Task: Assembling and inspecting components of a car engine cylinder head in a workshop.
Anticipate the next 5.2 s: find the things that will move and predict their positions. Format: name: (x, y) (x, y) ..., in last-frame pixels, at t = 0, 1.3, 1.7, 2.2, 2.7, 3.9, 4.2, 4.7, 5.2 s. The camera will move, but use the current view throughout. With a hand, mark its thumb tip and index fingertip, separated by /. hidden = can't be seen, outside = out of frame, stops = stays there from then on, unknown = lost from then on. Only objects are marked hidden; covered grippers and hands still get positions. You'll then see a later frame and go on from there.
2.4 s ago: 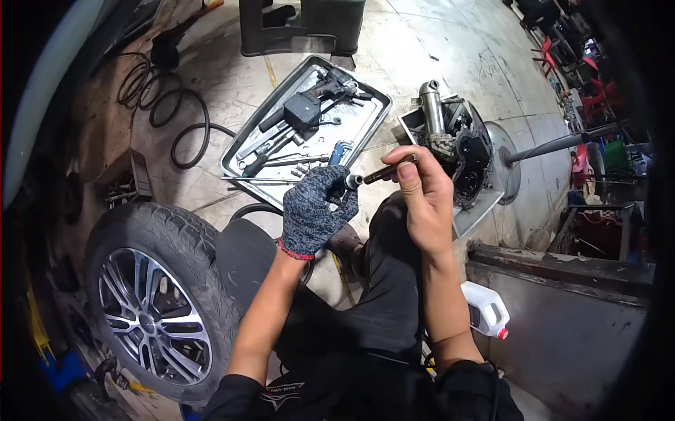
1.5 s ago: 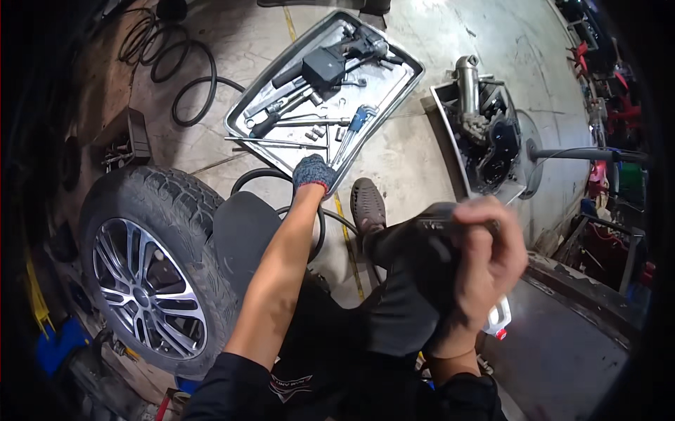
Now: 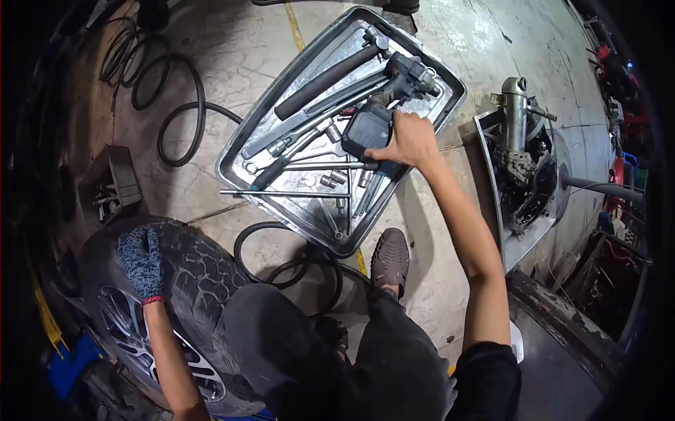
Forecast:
black cordless impact wrench: (388, 107) (374, 145) (371, 155) (371, 155) (371, 155) (373, 140) (359, 79) (347, 73) (353, 86)
long steel tire lever: (332, 103) (332, 103) (332, 103) (301, 109) (320, 103) (302, 123) stops
right hand: (374, 152)/(403, 125) (360, 185)/(389, 157) (348, 107)/(340, 92) (345, 96)/(344, 94) (349, 96)/(351, 97) (373, 120)/(369, 114) (373, 61)/(370, 51) (371, 57)/(375, 54) (350, 135)/(350, 115)

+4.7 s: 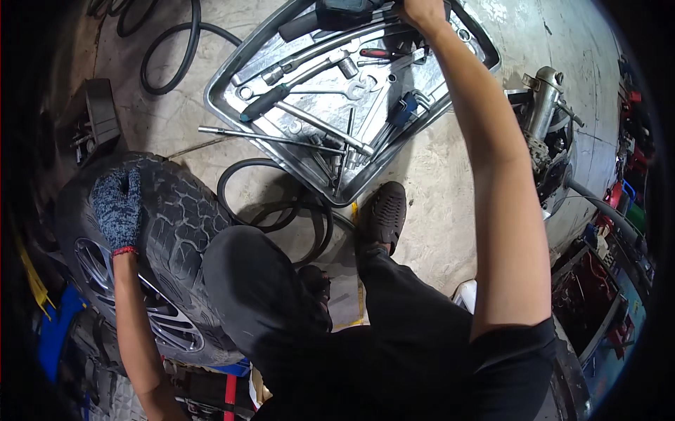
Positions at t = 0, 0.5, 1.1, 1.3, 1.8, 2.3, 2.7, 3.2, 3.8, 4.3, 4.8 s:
dark metal stud bolt: hidden hidden hidden hidden hidden (337, 124) (367, 119) hidden hidden hidden hidden
black cordless impact wrench: (374, 8) (389, 13) stops
deep steel socket: hidden hidden hidden (330, 142) (312, 121) (317, 141) (341, 128) hidden hidden hidden hidden
L-shaped chrome socket wrench: (325, 127) (325, 127) (325, 127) (325, 127) (325, 127) (325, 127) (325, 127) (325, 127) (342, 95) (335, 90) (335, 90)
left hand: (133, 174)/(125, 175) (133, 174)/(125, 175) (136, 171)/(126, 170) (135, 172)/(125, 172) (136, 169)/(127, 173) (168, 180)/(163, 161) (325, 179)/(305, 142) (355, 253)/(350, 241) (357, 258)/(352, 252) (359, 264)/(350, 256) (359, 265)/(349, 256)
right hand: outside (369, 74)/(372, 52) (364, 167)/(358, 157) (343, 146)/(331, 134) (320, 118)/(324, 116) (332, 130)/(331, 139) (358, 122)/(356, 133) (399, 101)/(406, 99) (393, 101)/(403, 89) (420, 82)/(424, 81) (431, 84)/(433, 80)

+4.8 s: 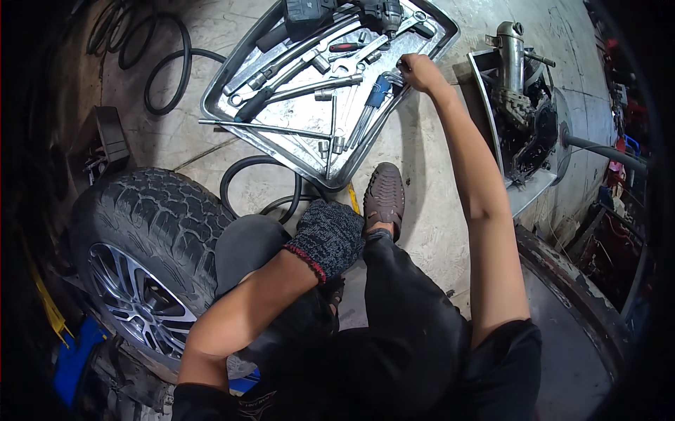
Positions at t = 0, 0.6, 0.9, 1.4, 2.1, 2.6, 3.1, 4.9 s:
blue drawer of assorted tools: hidden hidden hidden outside outside outside (388, 396) (388, 396)
left hand: (358, 238)/(348, 232) (342, 219)/(335, 211) (353, 210)/(349, 193) (304, 348)/(300, 327) outside outside outside (393, 408)/(402, 399)
right hand: (402, 67)/(404, 64) (385, 67)/(392, 68) (438, 214)/(428, 214) (403, 420)/(405, 416) (365, 419)/(369, 417) outside/(359, 420) outside outside

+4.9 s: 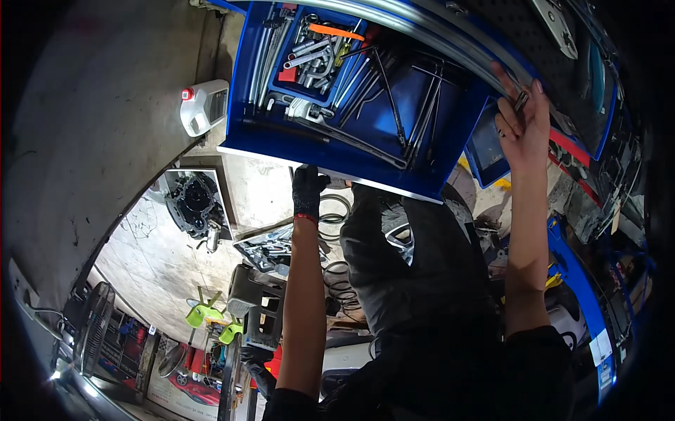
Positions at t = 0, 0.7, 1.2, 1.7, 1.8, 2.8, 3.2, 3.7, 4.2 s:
blue drawer of assorted tools: (348, 100) (348, 109) (329, 123) hidden hidden hidden hidden hidden hidden
blue drawer of pliers: (175, 294) (175, 294) (175, 294) (312, 216) (315, 212) (332, 161) (332, 161) (332, 161) (307, 185)
left hand: (324, 175)/(314, 163) (326, 172)/(318, 166) (347, 158)/(337, 149) (331, 160)/(325, 145) (329, 179)/(323, 160) (324, 223)/(324, 222) (311, 228)/(313, 224) (314, 229)/(320, 227) (291, 211)/(308, 197)
right hand: (538, 84)/(515, 67) (489, 139)/(469, 128) (446, 160)/(435, 150) (402, 195)/(397, 201) (400, 206)/(395, 211) (466, 169)/(462, 165) (453, 161)/(449, 157) (466, 160)/(459, 154) (383, 219)/(381, 222)

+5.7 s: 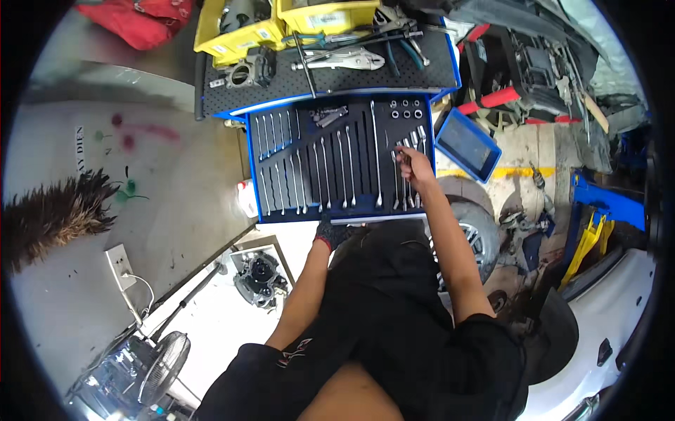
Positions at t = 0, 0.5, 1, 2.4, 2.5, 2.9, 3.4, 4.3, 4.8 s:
dark metal stud bolt: hidden hidden hidden hidden hidden hidden (425, 182) (452, 195) (439, 179)
blue drawer of wrenches: (340, 160) (326, 138) (338, 141) stops
chrome flex-head socket wrench: (395, 181) (395, 181) (395, 181) (395, 181) (386, 133) (384, 148) (360, 152) (372, 169) (361, 179)
left hand: (354, 227)/(353, 207) (313, 164)/(327, 161) (323, 183)/(334, 192) (342, 185)/(345, 185) (353, 185)/(354, 179) (378, 136)/(376, 126) (337, 134)/(343, 131) (344, 154)/(353, 152) (351, 168)/(352, 161)
right hand: (405, 148)/(397, 150) (399, 91)/(399, 92) (414, 160)/(412, 152) (388, 161)/(395, 161) (388, 161)/(394, 161) (390, 181)/(389, 188) (436, 188)/(417, 174) (452, 194)/(453, 186) (443, 177)/(443, 172)

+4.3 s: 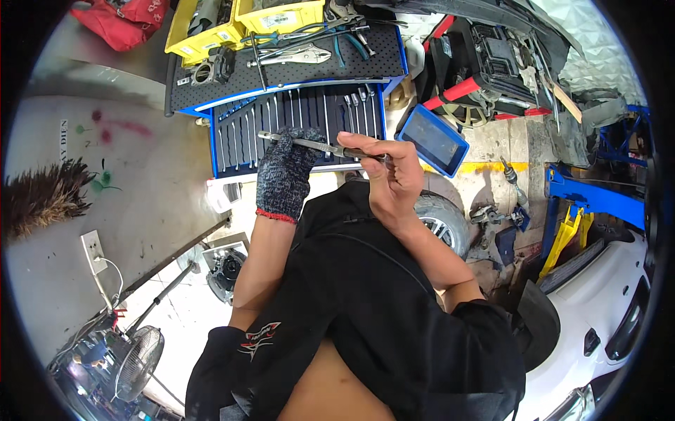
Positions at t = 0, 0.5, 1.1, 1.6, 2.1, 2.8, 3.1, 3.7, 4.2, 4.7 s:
dark metal stud bolt: (369, 157) (366, 149) (328, 180) (303, 171) (283, 201) hidden hidden hidden hidden hidden
blue drawer of wrenches: (298, 131) (298, 131) (298, 131) (298, 131) (298, 131) (268, 111) (257, 103) (257, 103) (257, 103) hidden
chrome flex-head socket wrench: (306, 143) (292, 151) (285, 171) hidden hidden (224, 210) (231, 244) (245, 299) (228, 356) (210, 381)
left hand: (287, 134)/(296, 132) (292, 146)/(295, 141) (314, 197)/(311, 180) (307, 205)/(315, 200) (295, 225)/(298, 220) (261, 224)/(274, 224) (270, 249)/(281, 252) (288, 285)/(289, 285) (257, 316)/(265, 314) (238, 345)/(226, 349)
right hand: (368, 155)/(371, 149) (368, 147)/(371, 144) (321, 182)/(327, 177) (294, 177)/(308, 175) (271, 217)/(285, 206) (309, 110)/(311, 115) (311, 91)/(310, 96) (317, 113)/(316, 117) (258, 306)/(251, 304) (226, 346)/(223, 343)

